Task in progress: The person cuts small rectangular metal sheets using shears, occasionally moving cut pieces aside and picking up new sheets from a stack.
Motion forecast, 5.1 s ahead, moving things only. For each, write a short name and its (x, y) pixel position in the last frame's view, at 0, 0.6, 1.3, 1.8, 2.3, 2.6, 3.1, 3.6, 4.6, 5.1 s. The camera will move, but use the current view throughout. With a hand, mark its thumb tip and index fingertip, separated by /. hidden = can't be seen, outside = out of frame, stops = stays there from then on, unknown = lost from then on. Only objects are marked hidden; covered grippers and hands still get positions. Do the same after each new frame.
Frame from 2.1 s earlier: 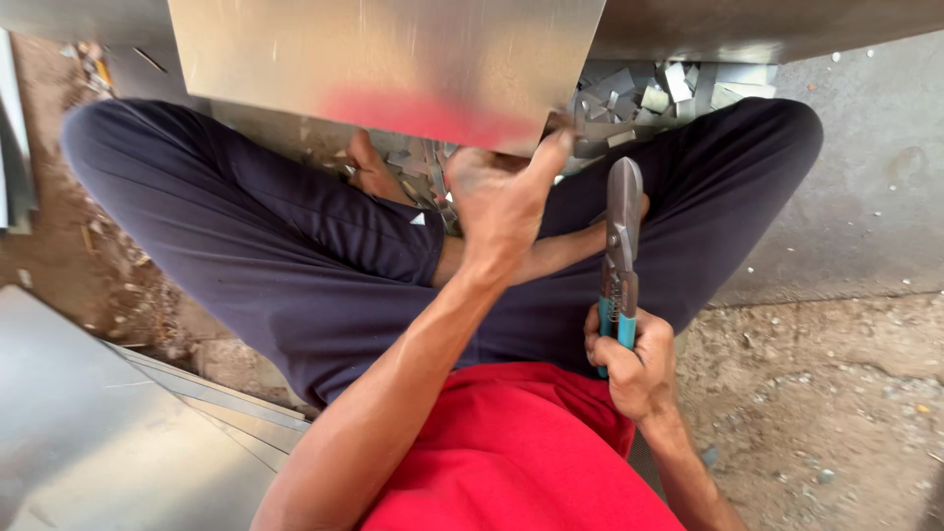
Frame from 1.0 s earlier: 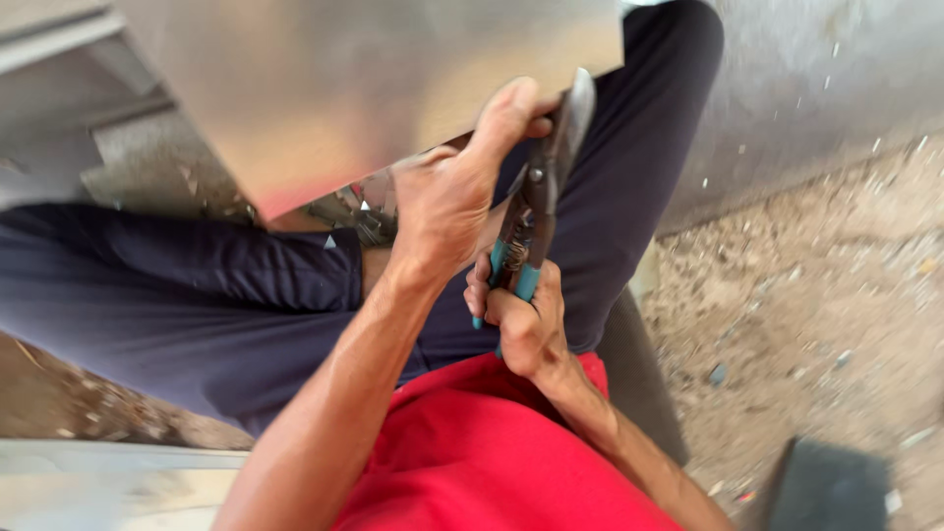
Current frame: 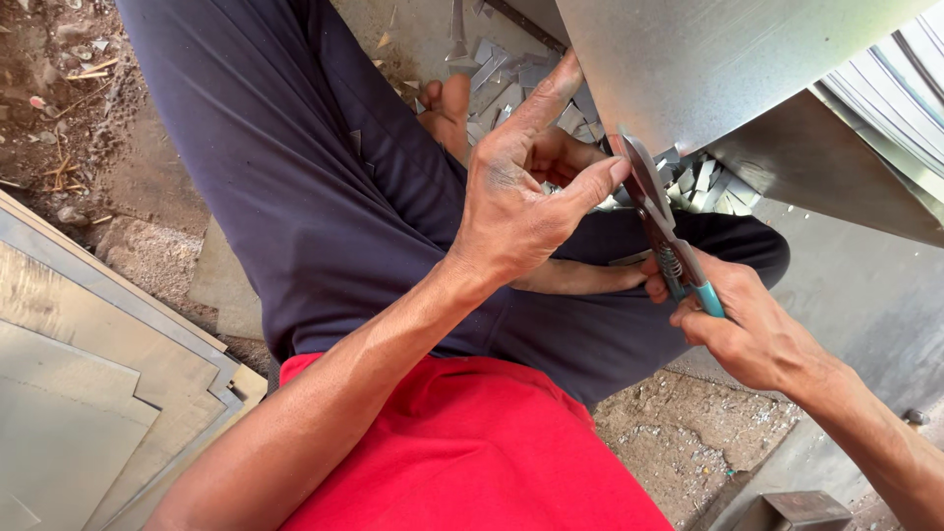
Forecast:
tin snips with teal handles: (662, 236) (668, 299) (605, 273) (612, 240) (593, 263) (583, 292) (535, 234) (499, 212) (496, 217) (521, 191)
curved shiny metal sheet: (708, 59) (731, 106) (864, 154) (833, 169) (897, 111) outside hidden outside outside outside
left hand: (616, 168)/(579, 48) (659, 217)/(675, 168) (672, 127)/(676, 108) (663, 154)/(620, 118) (720, 138)/(686, 102) outside/(744, 77) unknown
right hand: (685, 320)/(651, 267) (665, 373)/(651, 357) (593, 367)/(566, 324) (597, 325)/(573, 289) (584, 340)/(574, 337) (568, 365)/(557, 352) (532, 317)/(513, 301) (497, 283)/(486, 273) (509, 288)/(495, 279) (515, 255)/(501, 240)

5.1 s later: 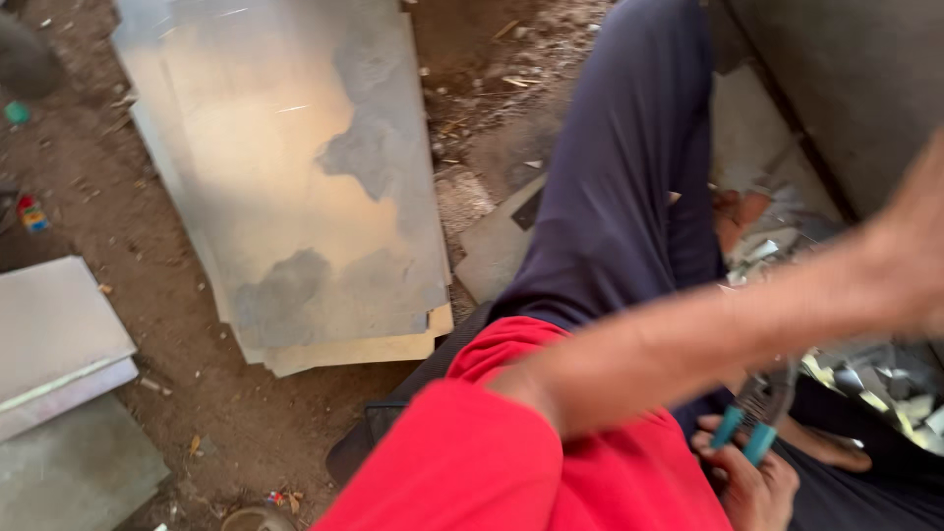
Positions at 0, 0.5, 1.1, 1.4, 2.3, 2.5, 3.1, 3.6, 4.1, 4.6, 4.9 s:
tin snips with teal handles: (764, 406) (807, 470) (829, 488) outside (928, 460) (915, 466) (857, 524) (873, 526) (849, 514) (845, 501) (860, 530)
right hand: (722, 454)/(713, 431) (763, 503)/(755, 481) outside/(769, 523) outside outside/(863, 498) outside/(865, 524) outside/(776, 495) outside/(803, 490) outside/(773, 497) outside outside

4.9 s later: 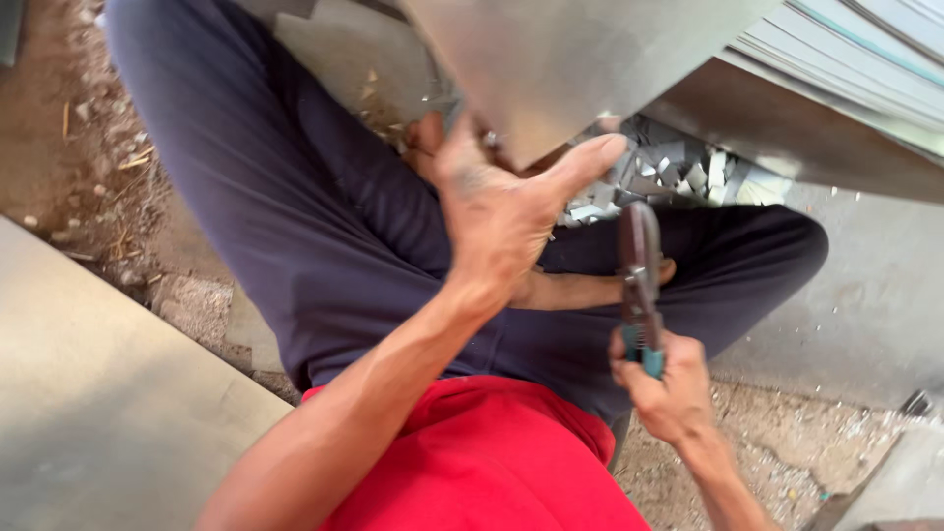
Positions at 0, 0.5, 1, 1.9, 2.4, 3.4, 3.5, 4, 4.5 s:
tin snips with teal handles: (640, 292) (694, 257) (629, 233) (554, 174) (545, 227) (590, 302) (586, 314) (596, 314) (622, 324)
curved shiny metal sheet: (568, 59) (518, 46) (452, 58) (311, 86) (386, 96) (530, 67) (524, 63) (557, 67) (683, 119)
left hand: (603, 153)/(549, 133) (597, 133)/(593, 112) (485, 127)/(484, 107) (400, 162)/(368, 94) (449, 155)/(433, 107) (564, 194)/(567, 173) (559, 200)/(568, 193) (556, 221)/(557, 214) (625, 239)/(619, 229)
right hand: (624, 360)/(614, 354) (686, 338)/(665, 322) (652, 332)/(615, 279) (606, 253)/(584, 237) (543, 350)/(511, 277) (564, 395)/(545, 381) (563, 399)/(546, 382) (570, 396)/(552, 378) (581, 401)/(561, 354)

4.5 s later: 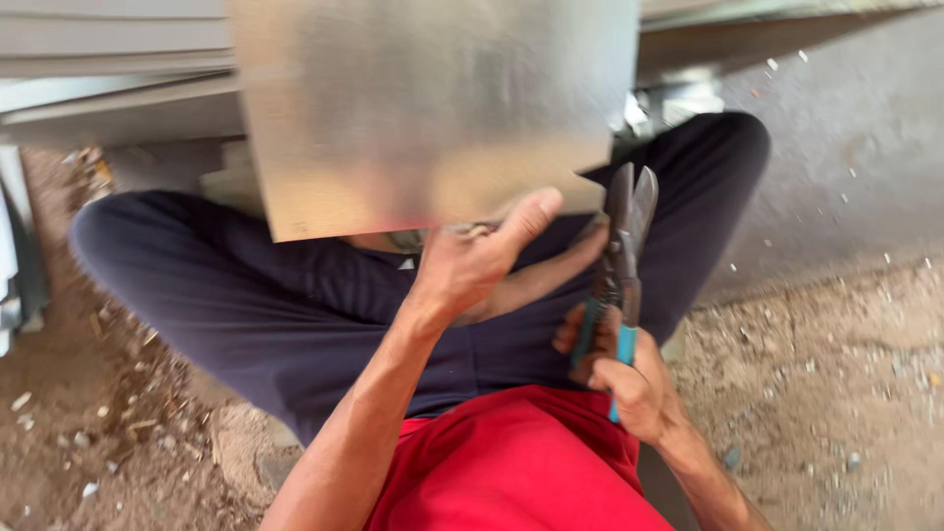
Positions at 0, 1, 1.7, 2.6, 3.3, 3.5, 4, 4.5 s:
tin snips with teal handles: (619, 277) (590, 277) (576, 279) (490, 246) (554, 278) (571, 263) (626, 225) (599, 260)
curved shiny metal sheet: (435, 106) (496, 121) (478, 101) (421, 80) outside outside outside outside
left hand: (544, 204)/(546, 194) (580, 190)/(581, 180) (506, 157)/(498, 145) (393, 156)/(377, 154) (548, 110)/(578, 118) (210, 39)/(279, 49) outside (222, 145)/(242, 136)
right hand: (603, 367)/(573, 328) (579, 361)/(558, 326) (587, 367)/(562, 338) (529, 315)/(524, 310) (557, 342)/(551, 337) (573, 342)/(557, 333) (609, 322)/(585, 299) (588, 340)/(575, 331)

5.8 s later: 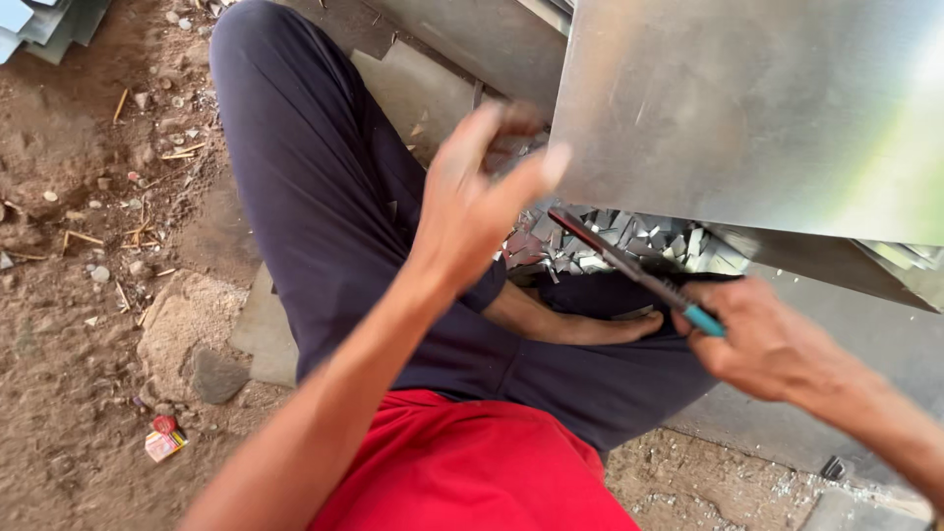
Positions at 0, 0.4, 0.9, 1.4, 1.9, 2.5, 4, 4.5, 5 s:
tin snips with teal handles: (634, 270) (626, 358) (652, 356) (646, 320) (633, 343) (686, 367) (675, 365) (667, 357) (634, 389)
curved shiny metal sheet: (752, 106) (932, 131) outside (920, 305) outside outside (846, 269) (834, 281) (882, 272)
left hand: (565, 135)/(542, 162) (636, 177)/(629, 194) (689, 187)/(683, 192) (712, 237)/(697, 233) (761, 165)/(695, 198) (823, 322)/(789, 319) (741, 321)/(736, 245) (749, 332)/(743, 260) (726, 327)/(714, 311)
right hand: (703, 334)/(702, 344) (637, 432)/(634, 431) (645, 436)/(620, 400) (639, 398)/(621, 369) (644, 416)/(621, 391) (647, 428)/(632, 391) (710, 451)/(658, 377) (688, 427)/(671, 419) (647, 456)/(636, 450)

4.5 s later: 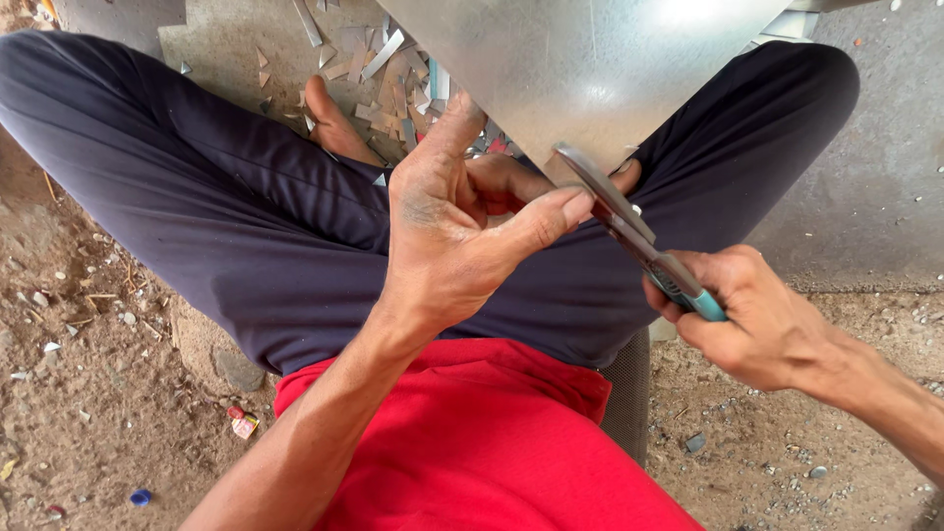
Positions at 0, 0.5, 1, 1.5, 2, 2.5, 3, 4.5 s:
tin snips with teal handles: (637, 236) (617, 289) (692, 274) (680, 248) (674, 238) (654, 258) (696, 210) (508, 198)
curved shiny metal sheet: (590, 71) (522, 35) outside outside outside outside outside outside
left hand: (576, 205)/(540, 91) (563, 205)/(545, 187) (682, 126)/(667, 115) (890, 109)/(828, 91) (902, 120)/(834, 99) (701, 126)/(669, 105) (549, 5)/outside outside
right hand: (682, 322)/(672, 312) (650, 368)/(644, 361) (646, 369)/(619, 338) (606, 333)/(599, 255) (590, 307)/(585, 286) (633, 357)/(614, 346) (648, 318)/(616, 277) (538, 302)/(513, 284)

